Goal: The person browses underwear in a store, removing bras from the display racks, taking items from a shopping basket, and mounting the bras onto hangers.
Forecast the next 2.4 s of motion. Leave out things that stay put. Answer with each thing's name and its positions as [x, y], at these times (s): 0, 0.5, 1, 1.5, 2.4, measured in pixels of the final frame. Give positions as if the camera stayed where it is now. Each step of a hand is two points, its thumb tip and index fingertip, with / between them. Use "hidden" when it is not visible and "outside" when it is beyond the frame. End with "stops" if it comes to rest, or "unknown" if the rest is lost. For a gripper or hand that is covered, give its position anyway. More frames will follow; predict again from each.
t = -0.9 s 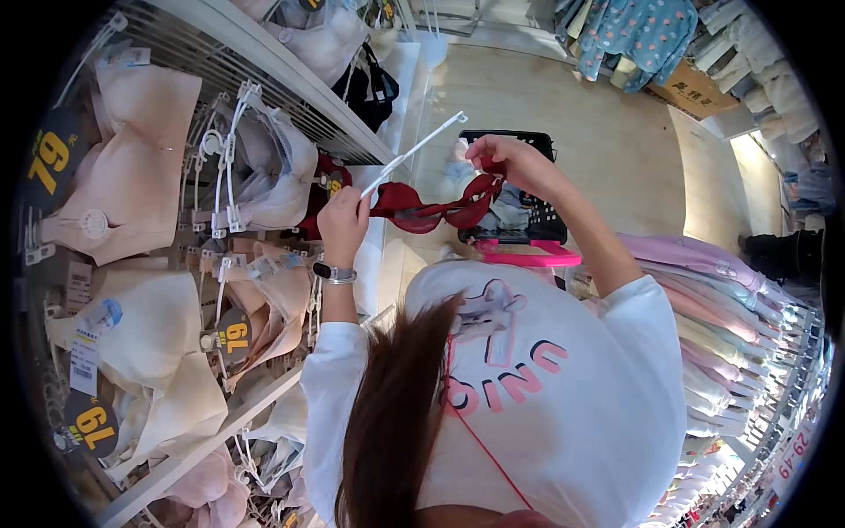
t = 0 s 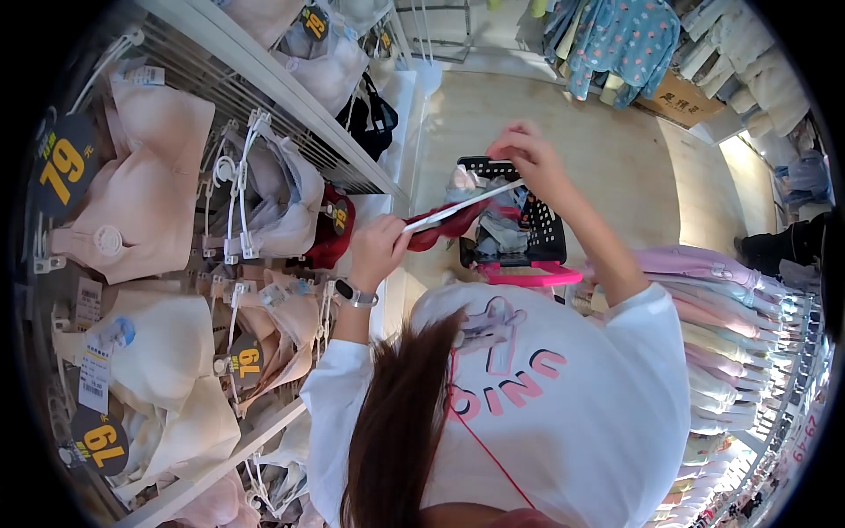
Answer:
white plastic hanger: [452, 210] [430, 216] [415, 181] [438, 146] [409, 103]
dark red bra: [438, 227] [387, 307] [408, 236] [421, 230] [402, 233]
left hand: [410, 231]/[399, 234] [379, 243]/[366, 248] [359, 227]/[346, 232] [379, 201]/[364, 213] [369, 174]/[352, 198]
right hand: [508, 156]/[494, 151] [452, 286]/[434, 255] [438, 300]/[439, 283] [416, 253]/[409, 228] [461, 284]/[459, 267]

